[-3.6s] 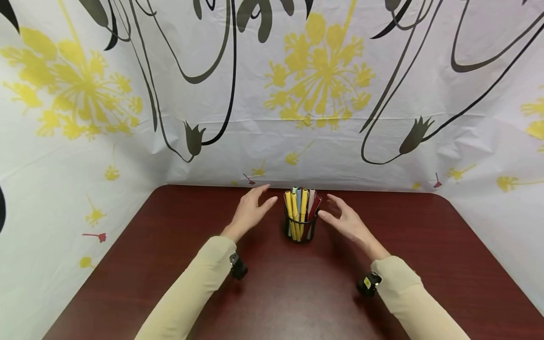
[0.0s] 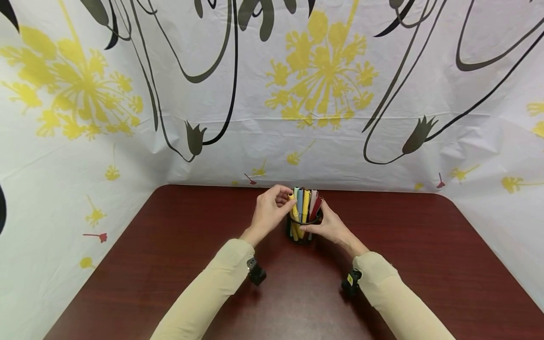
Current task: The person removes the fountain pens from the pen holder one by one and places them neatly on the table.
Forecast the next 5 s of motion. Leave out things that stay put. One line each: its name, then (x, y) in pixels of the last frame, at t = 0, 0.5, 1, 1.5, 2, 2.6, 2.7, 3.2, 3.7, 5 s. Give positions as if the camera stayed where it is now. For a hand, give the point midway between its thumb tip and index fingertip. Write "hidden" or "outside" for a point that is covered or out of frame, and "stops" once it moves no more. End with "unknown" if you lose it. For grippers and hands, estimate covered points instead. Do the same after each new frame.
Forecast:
yellow fountain pen: (297, 216) (290, 205) (276, 192) (258, 186) (251, 189) (248, 198) (249, 198) (249, 201) (251, 204) (249, 207)
left hand: (299, 197) (289, 186) (263, 177) (241, 177) (235, 183) (233, 188) (233, 189) (236, 190) (239, 193) (237, 199)

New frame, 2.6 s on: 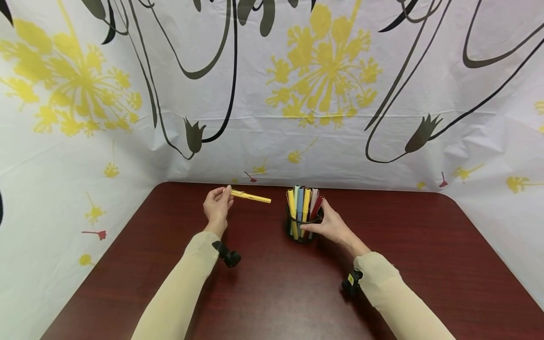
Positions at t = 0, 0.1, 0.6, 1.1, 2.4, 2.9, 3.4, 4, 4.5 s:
yellow fountain pen: (248, 196) (249, 196) (249, 199) (250, 202) (248, 205) stops
left hand: (232, 187) (233, 187) (236, 189) (238, 192) (237, 197) (237, 198) (238, 199) stops

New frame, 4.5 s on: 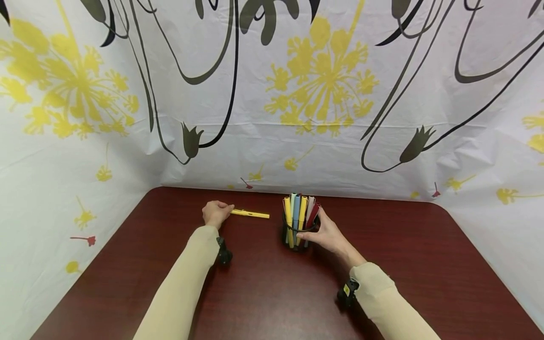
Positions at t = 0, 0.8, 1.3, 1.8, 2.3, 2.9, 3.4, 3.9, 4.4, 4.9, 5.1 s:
left hand: (236, 207) (236, 208) (237, 207) (236, 207) (236, 206) (243, 204) (283, 200) (295, 198) stops

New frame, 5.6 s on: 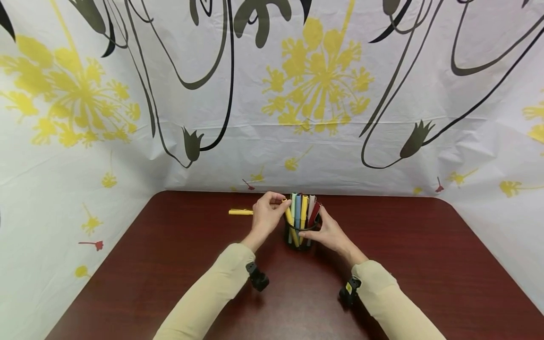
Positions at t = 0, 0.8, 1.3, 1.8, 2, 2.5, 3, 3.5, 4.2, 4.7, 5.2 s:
yellow fountain pen: (292, 223) (288, 213) (273, 202) (252, 205) (250, 210) (249, 217) stops
left hand: (293, 200) (279, 194) (255, 188) (233, 196) (232, 201) (233, 209) (233, 213) (233, 216) (234, 217) stops

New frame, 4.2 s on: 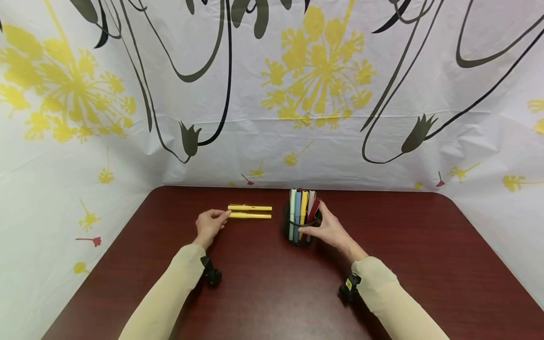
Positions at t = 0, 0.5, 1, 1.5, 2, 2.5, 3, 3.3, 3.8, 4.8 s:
left hand: (233, 213) (235, 214) (234, 216) (235, 216) (235, 217) (236, 216) (236, 216) (236, 216) (236, 215) (282, 200)

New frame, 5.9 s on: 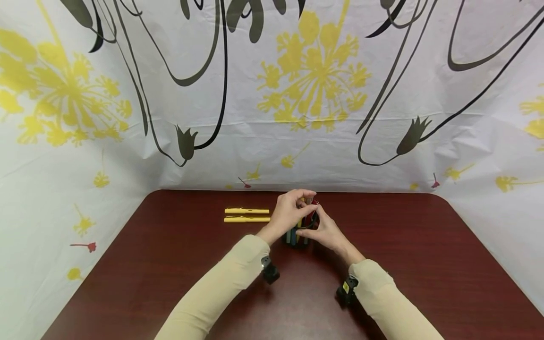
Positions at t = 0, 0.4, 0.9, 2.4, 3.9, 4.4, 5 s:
dark red fountain pen: (309, 218) (310, 217) (309, 218) (289, 214) (244, 221) (245, 225) (246, 226)
left hand: (322, 201) (323, 201) (324, 204) (286, 194) (227, 216) (228, 219) (227, 222)

